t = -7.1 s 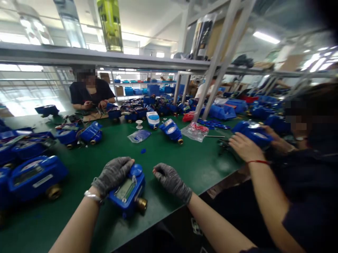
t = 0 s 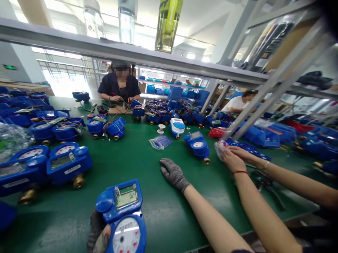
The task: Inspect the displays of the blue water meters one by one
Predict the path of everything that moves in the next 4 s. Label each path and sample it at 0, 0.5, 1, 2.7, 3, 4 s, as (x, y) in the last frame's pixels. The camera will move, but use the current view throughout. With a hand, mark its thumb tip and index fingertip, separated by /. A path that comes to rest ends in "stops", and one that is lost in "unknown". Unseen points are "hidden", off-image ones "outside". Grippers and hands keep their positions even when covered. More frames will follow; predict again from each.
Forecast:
blue water meter: (124, 218) (123, 222) (123, 220) (127, 221) (128, 221) (130, 218)
left hand: (107, 218)/(104, 202) (105, 221)/(101, 201) (104, 221)/(101, 202) (112, 223)/(104, 203) (114, 229)/(100, 211) (109, 228)/(100, 209)
right hand: (163, 167)/(161, 161) (175, 170)/(172, 165) (172, 168)/(170, 167) (144, 232)/(143, 224) (159, 187)/(155, 184) (169, 164)/(168, 166)

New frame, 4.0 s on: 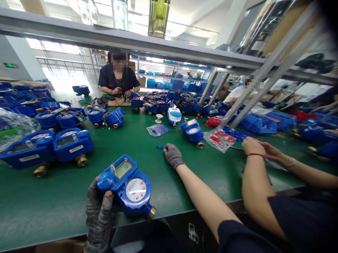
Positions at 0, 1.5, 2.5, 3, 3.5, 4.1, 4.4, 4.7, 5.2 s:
blue water meter: (127, 185) (128, 185) (121, 184) (120, 180) (113, 182) (136, 184) stops
right hand: (165, 148)/(164, 150) (159, 165)/(159, 165) (121, 192)/(122, 193) (117, 202)/(117, 202) (116, 208)/(117, 200) (166, 147)/(165, 147) (167, 149)/(167, 149) (167, 149)/(166, 149) (160, 161)/(159, 160)

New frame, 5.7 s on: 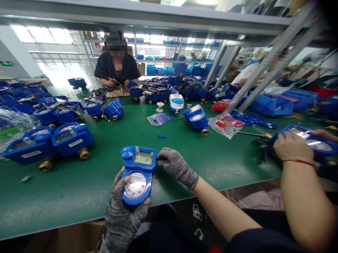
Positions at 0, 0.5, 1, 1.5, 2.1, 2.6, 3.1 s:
blue water meter: (137, 175) (138, 175) (131, 171) (130, 166) (131, 164) (135, 166) (135, 167)
left hand: (145, 196)/(129, 178) (145, 195)/(130, 179) (131, 189)/(114, 169) (118, 172)/(114, 161) (115, 161)/(113, 152) (122, 150)/(125, 143) (121, 150)/(124, 144)
right hand: (158, 162)/(156, 162) (155, 157)/(153, 156) (152, 168)/(151, 162) (168, 137)/(166, 137) (169, 139)/(169, 140) (168, 139)/(168, 141) (161, 159)/(159, 160)

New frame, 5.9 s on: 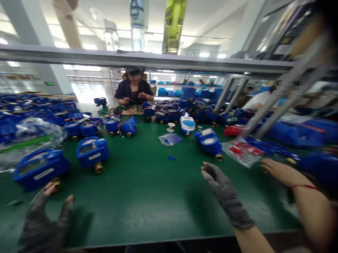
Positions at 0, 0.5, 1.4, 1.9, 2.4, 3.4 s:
blue water meter: (209, 143) (210, 142) (150, 194) (152, 195) (153, 194) (137, 194)
right hand: (203, 172)/(203, 164) (212, 140)/(215, 138) (181, 164)/(178, 161) (178, 159)/(176, 158) (180, 161)/(179, 162) (166, 190)/(161, 181)

